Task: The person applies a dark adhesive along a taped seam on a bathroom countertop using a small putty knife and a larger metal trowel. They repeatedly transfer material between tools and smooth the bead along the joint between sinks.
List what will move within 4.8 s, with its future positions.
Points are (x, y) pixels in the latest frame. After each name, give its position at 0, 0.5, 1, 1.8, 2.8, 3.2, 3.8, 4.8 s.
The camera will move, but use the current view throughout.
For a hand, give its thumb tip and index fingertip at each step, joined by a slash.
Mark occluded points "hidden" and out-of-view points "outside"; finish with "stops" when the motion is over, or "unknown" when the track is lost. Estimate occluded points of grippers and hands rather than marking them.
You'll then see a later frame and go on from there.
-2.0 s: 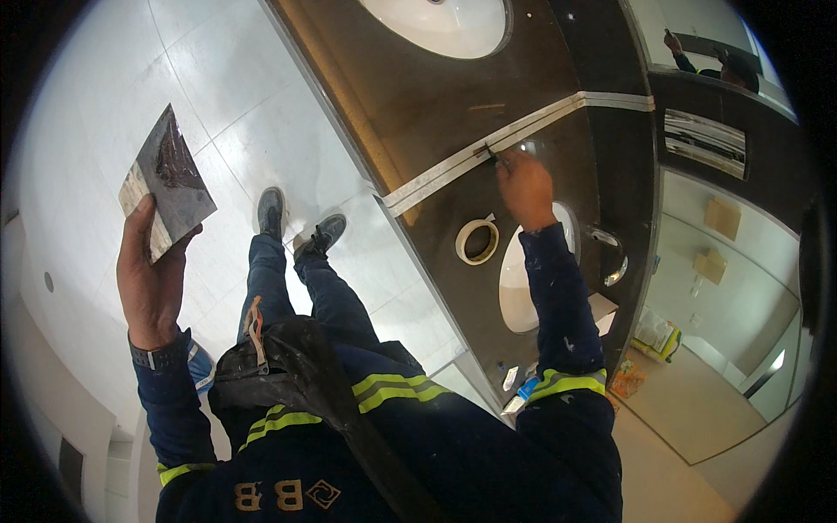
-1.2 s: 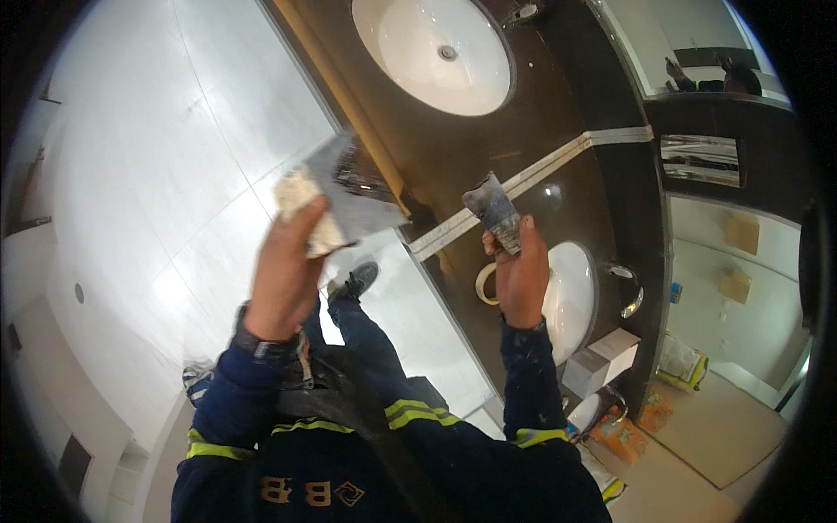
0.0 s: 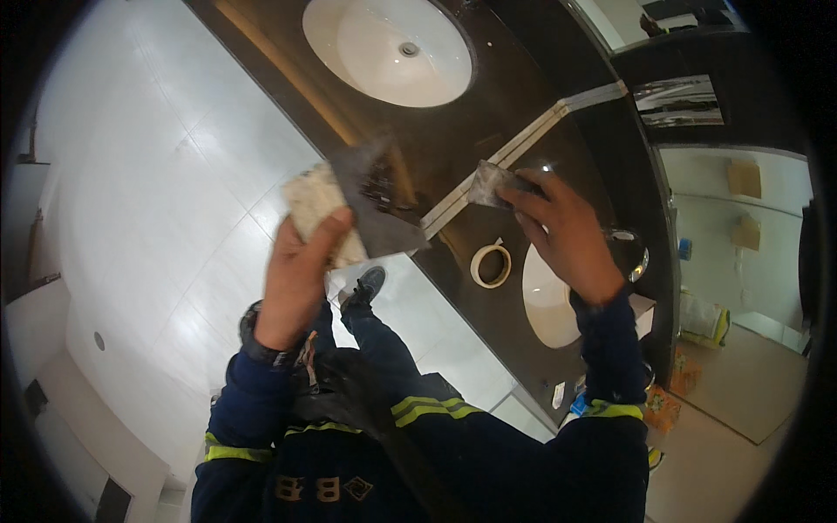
wide metal trowel with pale grip: (353, 203) (245, 217) (217, 226) (217, 227) (394, 212) (370, 186) (420, 233) (404, 198)
small metal putty knife: (498, 186) (478, 206) (467, 214) (443, 236) (463, 230) (497, 235) (493, 220) (448, 235)
left hand: (340, 211)/(347, 199) (235, 248)/(233, 220) (218, 264)/(207, 231) (221, 266)/(205, 234) (374, 216)/(387, 199) (364, 204)/(373, 193) (402, 264)/(409, 241) (396, 227)/(389, 215)
right hand: (527, 219)/(509, 193) (489, 226)/(485, 206) (477, 236)/(473, 218) (454, 261)/(451, 241) (457, 256)/(451, 212) (518, 238)/(503, 230) (518, 224)/(503, 221) (471, 233)/(456, 224)

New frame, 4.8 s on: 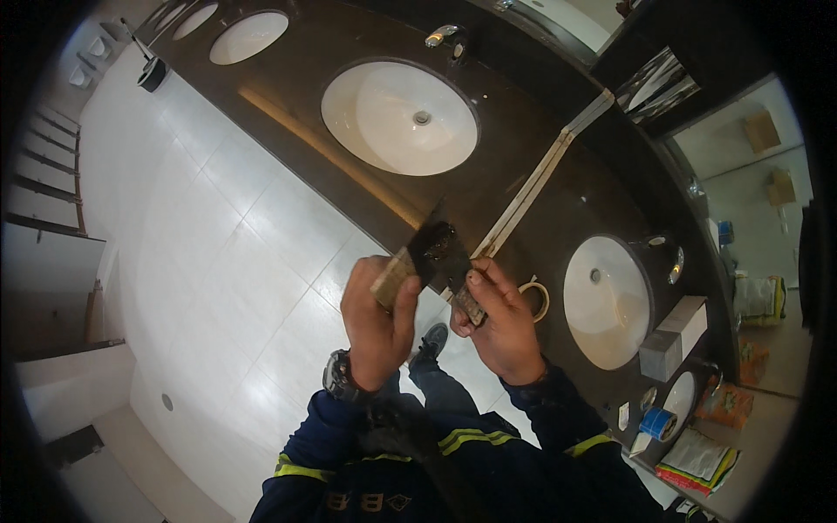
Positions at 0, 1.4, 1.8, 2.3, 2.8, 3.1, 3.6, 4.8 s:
wide metal trowel with pale grip: (415, 258) (412, 264) (297, 273) (266, 288) (264, 295) (258, 301) (280, 297) (255, 292)
small metal putty knife: (458, 280) (498, 240) (485, 292) (471, 294) (476, 286) (483, 275) (504, 248) (517, 227)
left hand: (412, 281)/(407, 273) (395, 264)/(403, 254) (291, 295)/(282, 267) (279, 320)/(256, 291) (276, 329)/(254, 298) (271, 333)/(250, 303) (287, 329)/(270, 300) (261, 315)/(256, 297)
right hand: (475, 275)/(464, 270) (539, 263)/(496, 248) (500, 311)/(490, 292) (482, 313)/(474, 296) (486, 306)/(479, 289) (495, 297)/(488, 280) (513, 267)/(507, 250) (528, 232)/(527, 223)

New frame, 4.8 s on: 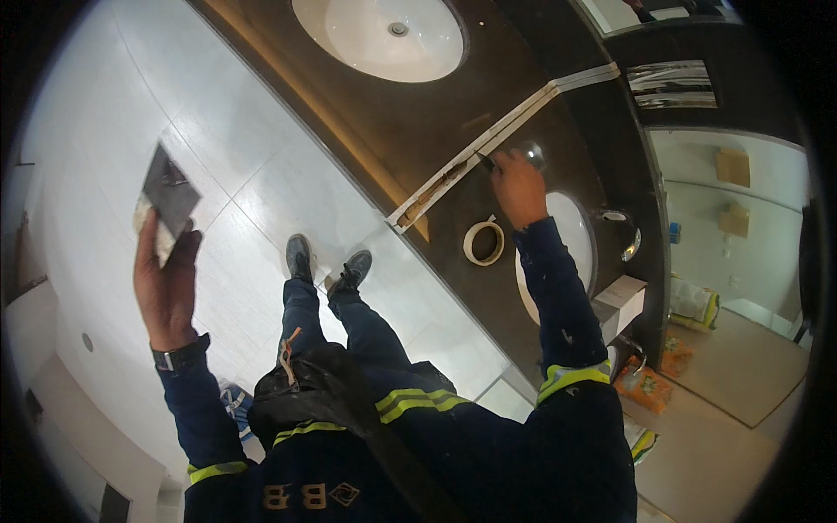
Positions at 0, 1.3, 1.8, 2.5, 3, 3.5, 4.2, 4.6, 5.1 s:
wide metal trowel with pale grip: (166, 199) (131, 237) (128, 234) (193, 191) (446, 389) (409, 368) (440, 144) (418, 131) (442, 140)
small metal putty knife: (487, 161) (440, 195) (419, 211) (438, 263) (472, 428) (472, 449) (394, 272) (388, 263) (393, 249)
left hand: (171, 230)/(167, 206) (120, 258)/(130, 239) (128, 258)/(128, 238) (182, 226)/(187, 188) (429, 397)/(456, 363) (404, 367)/(418, 347) (443, 130)/(451, 141) (432, 115)/(442, 122) (432, 132)/(450, 138)
right hand: (499, 169)/(498, 160) (447, 204)/(444, 193) (426, 227)/(424, 215) (456, 280)/(450, 260) (455, 442)/(482, 418) (455, 474)/(467, 466) (371, 284)/(395, 275) (371, 266)/(393, 264) (375, 253)/(390, 257)

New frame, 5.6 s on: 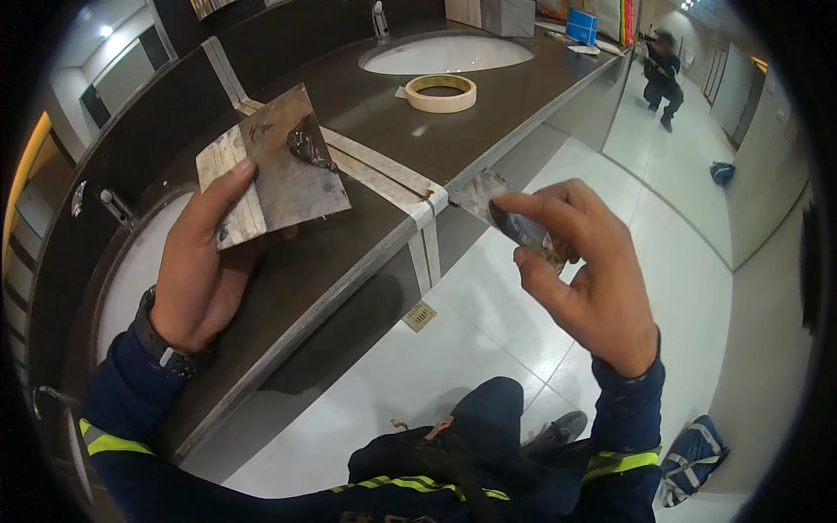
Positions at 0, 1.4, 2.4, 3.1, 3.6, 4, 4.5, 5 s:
wide metal trowel with pale grip: (272, 170) (278, 174) (264, 174) (263, 176) (299, 199) (275, 172) (278, 179) (285, 185)
small metal putty knife: (504, 213) (467, 237) (440, 239) (442, 234) (405, 249) (437, 184) (425, 204) (452, 246)
left hand: (238, 167)/(272, 155) (240, 165)/(275, 156) (232, 173)/(262, 161) (225, 179)/(255, 163) (260, 189)/(309, 174) (225, 167)/(271, 150) (228, 172)/(275, 156) (235, 179)/(277, 164)
right hand: (538, 261)/(518, 208) (488, 280)/(476, 232) (439, 281)/(446, 238) (443, 279)/(451, 234) (431, 307)/(413, 244) (500, 196)/(477, 163) (485, 218)/(466, 189) (490, 269)/(469, 241)

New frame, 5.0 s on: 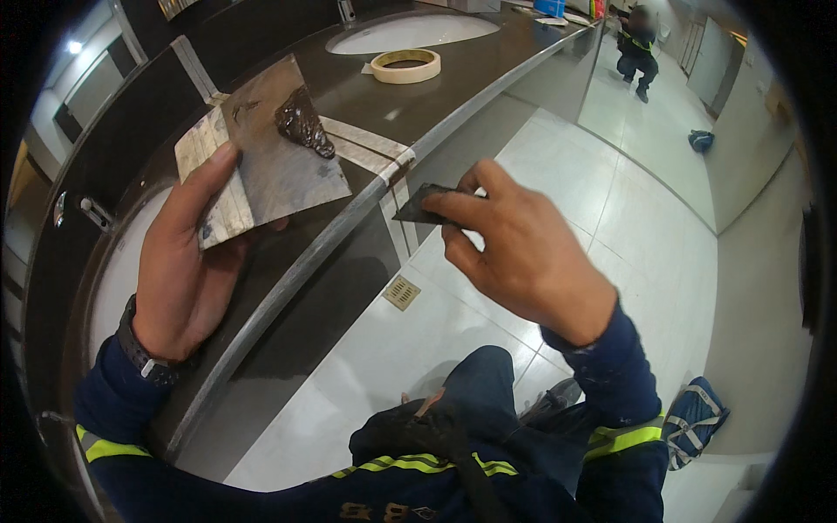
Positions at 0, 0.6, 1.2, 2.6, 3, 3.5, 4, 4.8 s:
wide metal trowel with pale grip: (259, 157) (248, 159) (242, 161) (271, 176) (293, 193) (248, 165) (224, 164) (228, 163)
small metal putty knife: (429, 207) (431, 197) (425, 205) (434, 191) (437, 196) (454, 223) (416, 194) (413, 198)
left hand: (210, 154)/(251, 139) (203, 163)/(239, 144) (201, 165)/(234, 146) (221, 171)/(263, 155) (245, 186)/(287, 163) (197, 168)/(235, 145) (184, 186)/(207, 146) (208, 199)/(207, 148)
right hand: (468, 227)/(445, 200) (445, 244)/(436, 196) (439, 247)/(424, 200) (456, 254)/(444, 190) (466, 245)/(442, 203) (473, 264)/(457, 224) (424, 240)/(426, 198) (426, 243)/(424, 195)

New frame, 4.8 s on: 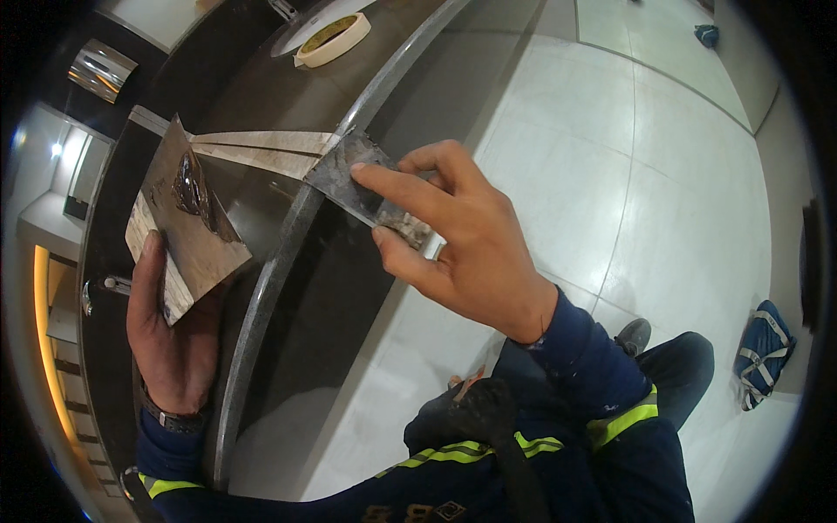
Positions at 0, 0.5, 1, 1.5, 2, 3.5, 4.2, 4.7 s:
wide metal trowel with pale grip: (183, 222) (212, 233) (200, 229) (160, 237) (156, 235) (165, 241) (208, 250) (202, 233)
small metal putty knife: (366, 187) (370, 180) (401, 234) (376, 230) (369, 223) (374, 265) (321, 268) (446, 264)
left hand: (173, 266)/(164, 215) (170, 260)/(201, 217) (169, 266)/(188, 219) (142, 286)/(134, 237) (139, 293)/(130, 242) (179, 296)/(135, 244) (180, 270)/(209, 227) (217, 306)/(172, 237)
right hand: (400, 233)/(376, 181) (484, 229)/(367, 187) (465, 265)/(388, 232) (386, 272)/(394, 228) (364, 261)/(388, 209) (374, 302)/(392, 249) (423, 291)/(278, 280) (457, 296)/(451, 254)

